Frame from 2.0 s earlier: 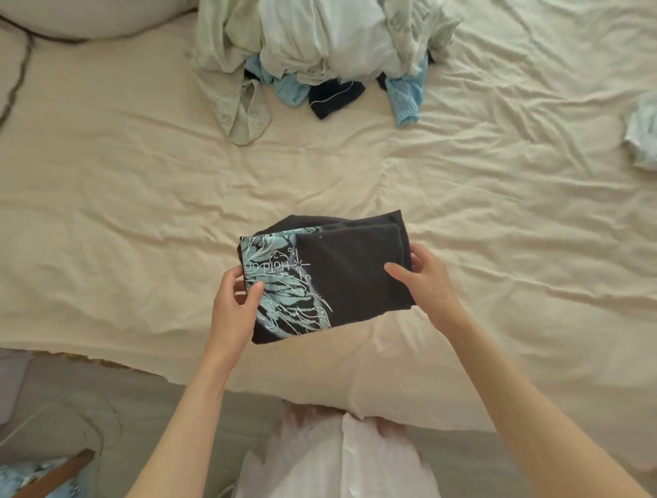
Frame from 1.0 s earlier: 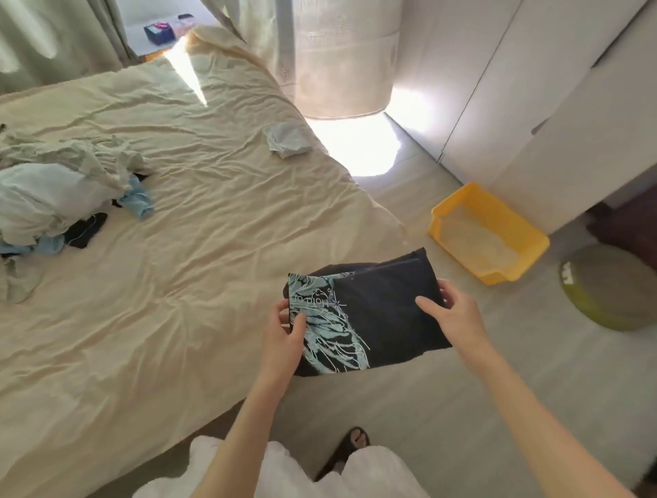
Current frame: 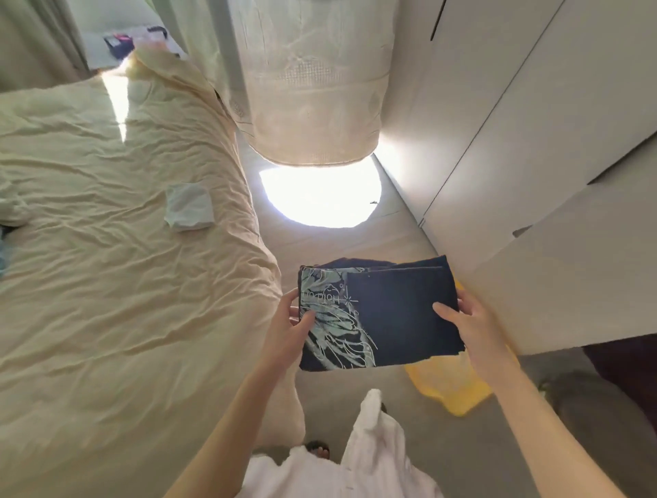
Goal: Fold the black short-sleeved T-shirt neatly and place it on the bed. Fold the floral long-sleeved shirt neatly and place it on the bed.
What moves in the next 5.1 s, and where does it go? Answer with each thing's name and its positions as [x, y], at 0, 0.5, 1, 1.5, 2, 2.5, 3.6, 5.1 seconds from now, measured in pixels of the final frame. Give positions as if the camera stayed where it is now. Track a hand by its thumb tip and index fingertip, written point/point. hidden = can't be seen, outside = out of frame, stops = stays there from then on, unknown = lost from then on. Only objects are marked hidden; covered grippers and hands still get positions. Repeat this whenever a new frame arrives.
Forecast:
black printed T-shirt: [378, 314] [332, 206] [235, 170] [196, 129] [179, 150] [184, 159] stops
left hand: [311, 309]/[307, 288] [292, 231]/[278, 223] [216, 199]/[202, 203] [192, 151]/[179, 158] [178, 167]/[168, 173] [205, 166]/[176, 164] [246, 205]/[229, 230] outside
right hand: [434, 302]/[435, 288] [355, 171]/[351, 164] [238, 130]/[232, 128] [192, 99]/[185, 100] [174, 128]/[168, 129] [187, 147]/[173, 151] [208, 183]/[177, 199] outside

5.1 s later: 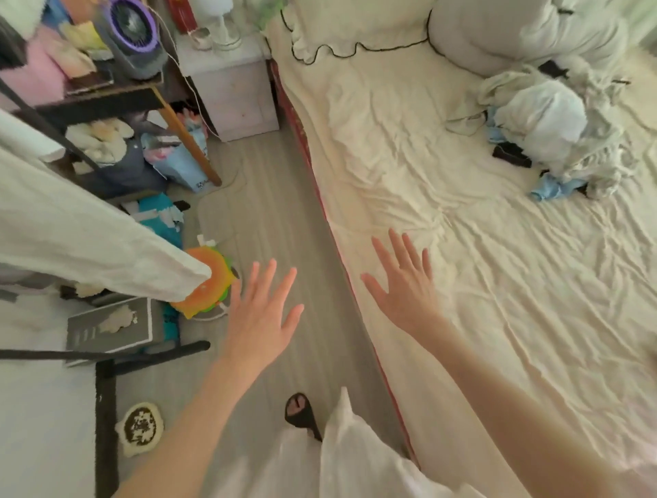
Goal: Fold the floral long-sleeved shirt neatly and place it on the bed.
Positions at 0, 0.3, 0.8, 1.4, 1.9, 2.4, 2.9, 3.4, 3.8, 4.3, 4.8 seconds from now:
floral long-sleeved shirt: [491, 94] [491, 94] [491, 94] [491, 94] [481, 85] [476, 80] [469, 80] [474, 70] [475, 58] [429, 84] [416, 159]
left hand: [300, 303]/[289, 270] [335, 219]/[335, 191] [388, 132]/[393, 118] [391, 147]/[396, 138] [393, 149]/[398, 135] [445, 124]/[440, 128] [408, 160]/[406, 147] [445, 121]/[432, 134] [461, 88]/[463, 86] [414, 116]/[411, 122] [386, 147]/[392, 145]
right hand: [362, 269]/[375, 234] [390, 208]/[410, 180] [440, 123]/[457, 110] [444, 122]/[469, 122] [455, 126]/[452, 132] [427, 131]/[419, 142] [447, 133]/[441, 147] [437, 137]/[437, 142] [473, 119]/[458, 122] [443, 124]/[436, 124] [465, 202]/[472, 211]

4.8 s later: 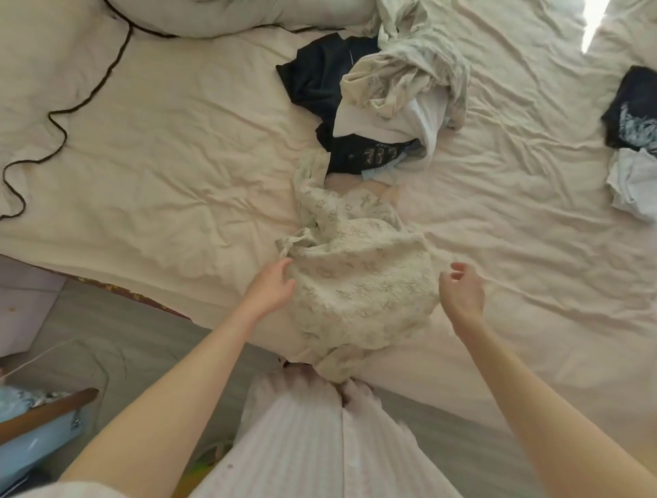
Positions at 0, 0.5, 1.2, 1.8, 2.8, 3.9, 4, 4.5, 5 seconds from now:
floral long-sleeved shirt: [357, 282] [350, 260] [350, 275] [464, 223] [421, 91] [394, 108] [375, 97] [369, 88] [382, 111]
left hand: [292, 277]/[288, 256] [303, 266]/[302, 252] [342, 252]/[356, 218] outside unknown
right hand: [446, 273]/[451, 266] [343, 266]/[337, 271] [386, 256]/[377, 261] outside unknown

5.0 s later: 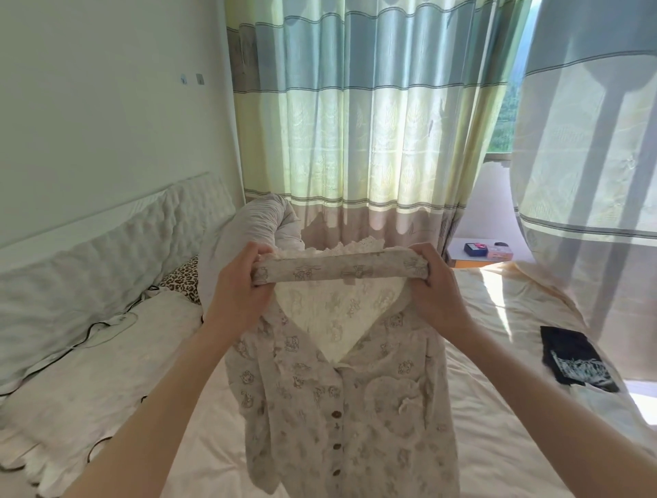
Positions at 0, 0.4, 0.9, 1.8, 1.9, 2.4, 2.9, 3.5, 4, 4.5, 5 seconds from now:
floral long-sleeved shirt: [344, 390] [339, 406] [353, 470] outside outside [288, 497] [293, 485] outside outside stops
pile of mixed clothes: [388, 357] [388, 357] [388, 357] [388, 357] [388, 357] [388, 357] [388, 357] [388, 357] [388, 357] [382, 366] [361, 326]
left hand: [274, 267]/[275, 255] [291, 278]/[262, 297] [284, 411]/[284, 389] outside outside [229, 383]/[210, 404] [248, 387]/[233, 387] [175, 474]/[164, 484] [285, 460]/[282, 433] [338, 487]/[323, 454] [338, 487]/[322, 452]
right hand: [413, 274]/[401, 261] [403, 281]/[401, 295] [400, 337]/[413, 357] outside [388, 470]/outside [307, 356]/[330, 377] [305, 375]/[317, 369] [251, 471]/[257, 457] [351, 415]/[362, 415] [396, 386]/[385, 415] [366, 329]/[355, 331]

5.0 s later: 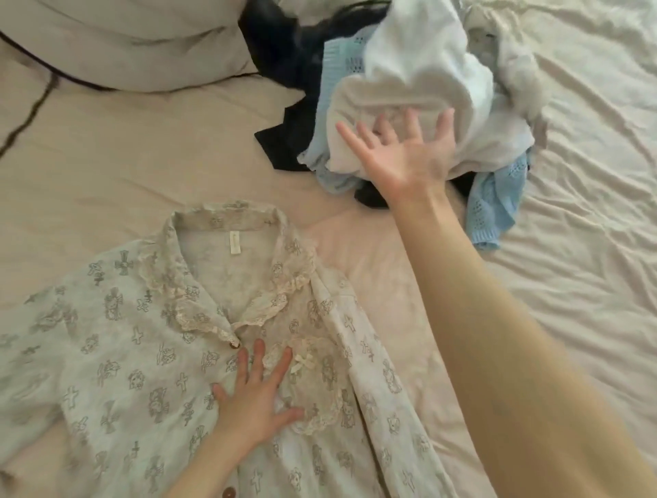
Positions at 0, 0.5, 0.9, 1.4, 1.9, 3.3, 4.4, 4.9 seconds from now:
floral long-sleeved shirt: [221, 400] [221, 400] [229, 424] [233, 426] [231, 436] [236, 429] [223, 434] [223, 420]
pile of mixed clothes: [411, 92] [408, 164] stops
left hand: [309, 410]/[287, 344] [294, 400]/[284, 346] [319, 464]/[320, 419] [338, 455]/[343, 427] [358, 482]/[361, 489] outside outside/[170, 482] [319, 320]/[314, 322]
right hand: [441, 104]/[398, 106] [399, 282]/[379, 281] [388, 422]/[396, 429] [467, 417]/[479, 444] [415, 432]/[391, 437] [340, 461]/[330, 466] outside [368, 394]/[359, 406]

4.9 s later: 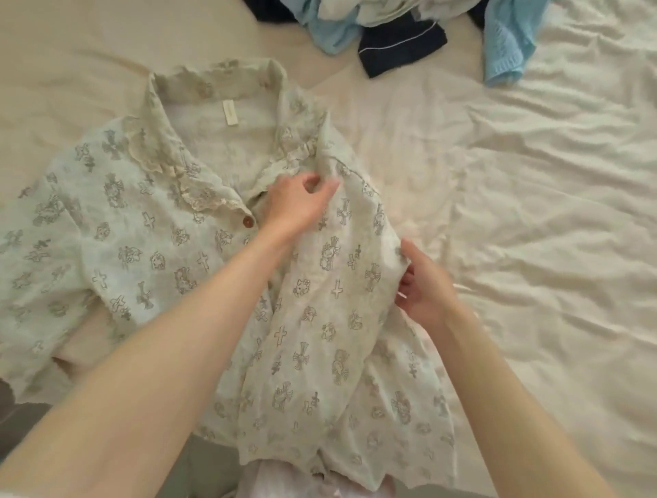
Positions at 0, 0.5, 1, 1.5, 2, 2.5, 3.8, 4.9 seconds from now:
floral long-sleeved shirt: [257, 293] [281, 290] [273, 296] [273, 296] [254, 300] [285, 288] [254, 294] [286, 293]
left hand: [340, 173]/[333, 184] [358, 105]/[354, 117] [320, 150]/[321, 106] outside outside [41, 315]/[35, 298] outside outside/[446, 496]
right hand: [397, 245]/[389, 256] [427, 216]/[413, 219] [421, 227]/[435, 205] [152, 343]/[160, 300] [96, 356]/[117, 324] [88, 345]/[90, 328] [26, 328]/[29, 301] [432, 441]/[419, 453]

